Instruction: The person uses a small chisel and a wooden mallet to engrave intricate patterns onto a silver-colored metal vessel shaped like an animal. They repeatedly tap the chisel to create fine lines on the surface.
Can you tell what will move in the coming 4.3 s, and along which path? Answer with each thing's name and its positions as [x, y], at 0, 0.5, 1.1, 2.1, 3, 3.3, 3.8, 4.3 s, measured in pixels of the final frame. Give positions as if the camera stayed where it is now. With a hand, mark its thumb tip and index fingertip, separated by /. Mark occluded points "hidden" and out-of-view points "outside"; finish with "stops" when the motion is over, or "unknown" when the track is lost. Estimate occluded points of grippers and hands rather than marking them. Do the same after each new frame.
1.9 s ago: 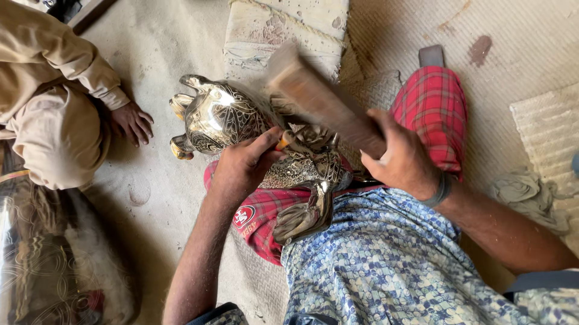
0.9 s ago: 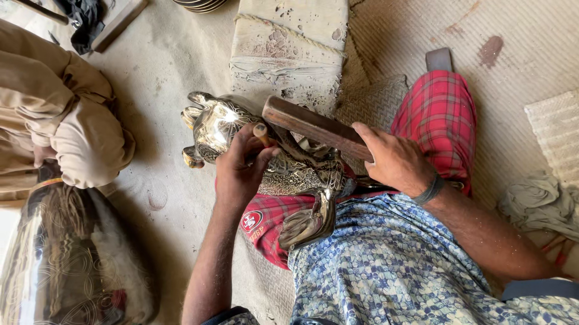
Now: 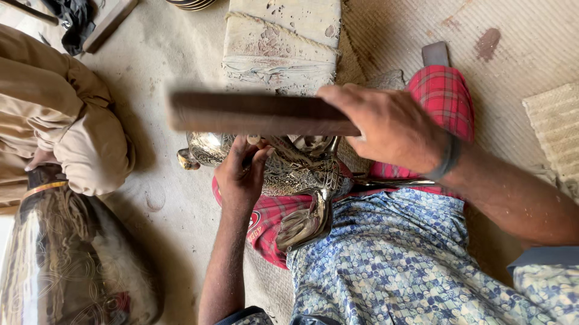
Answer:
flat wooden mallet: [276, 115] [306, 105] [297, 119] [296, 94] [321, 71] [289, 137] [289, 144] [275, 161]
left hand: [266, 150]/[250, 134] [261, 148]/[243, 130] [273, 147]/[260, 132] [275, 151]/[261, 135] [273, 157]/[260, 137] [271, 158]/[261, 150] [267, 164]/[252, 154] [266, 170]/[261, 171]
right hand: [342, 111]/[320, 91] [366, 125]/[344, 87] [344, 121]/[321, 86] [355, 124]/[333, 94] [345, 134]/[333, 94] [341, 124]/[312, 102] [334, 123]/[309, 109] [342, 142]/[311, 120]

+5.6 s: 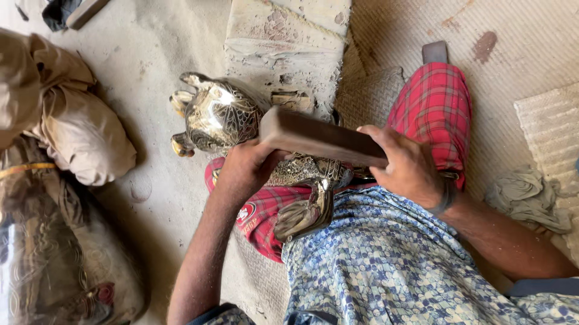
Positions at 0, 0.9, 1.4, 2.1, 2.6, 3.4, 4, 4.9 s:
flat wooden mallet: [330, 142] [326, 126] [281, 156] [323, 120] [376, 93] [365, 110] [353, 109] [326, 92]
small orange-handled chisel: hidden [258, 155] [270, 146] [287, 132] [301, 132] [310, 131] [240, 107] [270, 124]
left hand: [287, 157]/[287, 144] [272, 157]/[260, 144] [269, 164]/[262, 158] [290, 149]/[286, 121] [295, 145]/[302, 119] [297, 145]/[308, 123] [256, 117]/[239, 96] [271, 140]/[265, 111]
right hand: [366, 160]/[368, 124] [363, 136]/[344, 104] [346, 137]/[314, 113] [358, 161]/[355, 115] [355, 160]/[364, 131] [360, 162]/[371, 139] [360, 161]/[369, 129] [365, 133]/[364, 89]

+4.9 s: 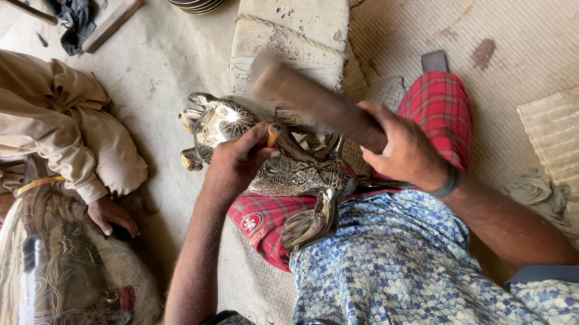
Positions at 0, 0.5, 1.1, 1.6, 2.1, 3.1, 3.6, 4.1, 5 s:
flat wooden mallet: [326, 106] [317, 126] [352, 92] [323, 134] [318, 133] [310, 135] [325, 122] [276, 152] [270, 168]
small orange-handled chisel: [272, 136] [276, 140] [279, 137] [271, 142] [275, 154] [251, 153] [238, 152] hidden hidden
left hand: [274, 152]/[268, 125] [281, 156]/[275, 137] [281, 157]/[275, 129] [277, 157]/[268, 132] [279, 163]/[272, 151] [268, 166]/[261, 155] [254, 153]/[234, 139] [255, 167]/[244, 166] [259, 167]/[249, 163]
right hand: [365, 144]/[363, 102] [366, 143]/[361, 107] [363, 146]/[360, 109] [363, 166]/[357, 125] [366, 145]/[360, 110] [367, 151]/[351, 118] [373, 140]/[347, 102] [304, 125]/[270, 114] [312, 137]/[271, 126]

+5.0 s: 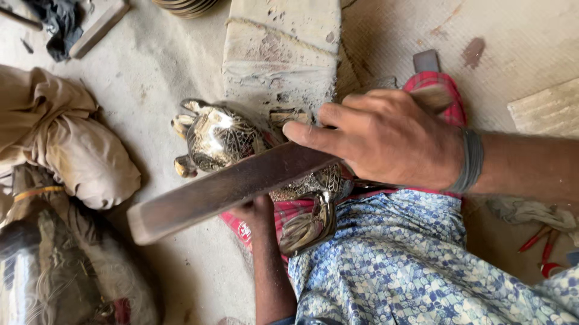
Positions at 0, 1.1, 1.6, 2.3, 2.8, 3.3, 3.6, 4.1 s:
flat wooden mallet: [276, 167] [296, 149] [341, 129] [390, 166] [398, 195] [398, 199] [396, 161] [360, 120]
small orange-handled chisel: hidden hidden [209, 195] [153, 157] [154, 115] [143, 151] [226, 198] [263, 167]
engraved silver animal-shaped vessel: [246, 142] [246, 142] [246, 142] [260, 158] [262, 149] [252, 149] stops
left hand: [258, 169]/[248, 165] [264, 166]/[257, 162] [222, 182]/[198, 185] [163, 160]/[158, 156] [160, 115]/[149, 107] [157, 154]/[140, 148] [244, 197]/[228, 191] [275, 168]/[261, 157]
right hand: [317, 136]/[278, 124] [369, 123]/[335, 108] [389, 136]/[372, 106] [421, 200]/[420, 163] [424, 231]/[420, 192] [427, 230]/[418, 188] [413, 196]/[417, 157] [372, 172]/[383, 131]

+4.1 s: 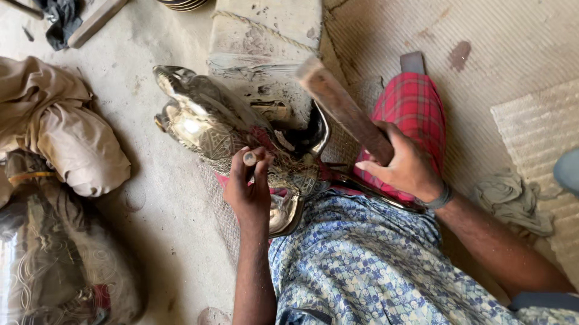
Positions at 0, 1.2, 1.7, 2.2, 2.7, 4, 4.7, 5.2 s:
flat wooden mallet: [348, 115] [291, 153] [291, 121] [264, 106] [297, 136] [255, 116] [291, 134] [311, 135]
small orange-handled chisel: [252, 160] hidden [250, 149] [259, 143] hidden hidden hidden hidden
left hand: [263, 162]/[249, 150] [260, 160]/[251, 153] [260, 152]/[249, 142] [269, 150]/[253, 139] [262, 151]/[252, 134] [259, 149]/[243, 136] [261, 153]/[251, 147] [264, 153]/[257, 149]
right hand: [360, 167]/[371, 126] [340, 145]/[322, 121] [341, 146]/[336, 103] [322, 131]/[314, 102] [336, 136]/[329, 112] [337, 135]/[328, 99] [355, 142]/[348, 110] [366, 135]/[341, 110]

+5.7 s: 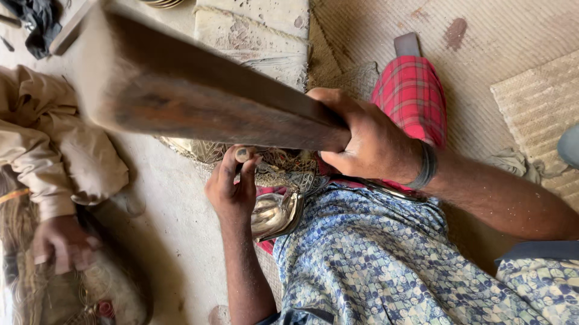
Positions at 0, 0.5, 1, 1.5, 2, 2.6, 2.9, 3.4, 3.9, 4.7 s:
flat wooden mallet: [231, 101] [286, 111] [262, 89] [288, 140] [290, 137] [295, 135] [295, 131] [270, 121] [299, 133] [315, 84]
small orange-handled chisel: [242, 155] [234, 168] [252, 156] hidden hidden hidden hidden [259, 150] [256, 155] [253, 144]
left hand: [254, 161]/[239, 149] [251, 166]/[236, 158] [263, 160]/[248, 151] [264, 161]/[254, 151] [265, 160]/[255, 152] [264, 161]/[256, 152] [264, 161]/[254, 149] [264, 162]/[252, 145] [257, 163]/[252, 148] [261, 155]/[248, 137]
right hand: [317, 139]/[305, 106] [348, 137]/[330, 97] [317, 140]/[301, 103] [326, 131]/[302, 110] [337, 125]/[313, 105] [356, 133]/[334, 108] [357, 137]/[343, 102] [342, 127]/[324, 112] [357, 161]/[341, 116] [338, 141]/[331, 98]

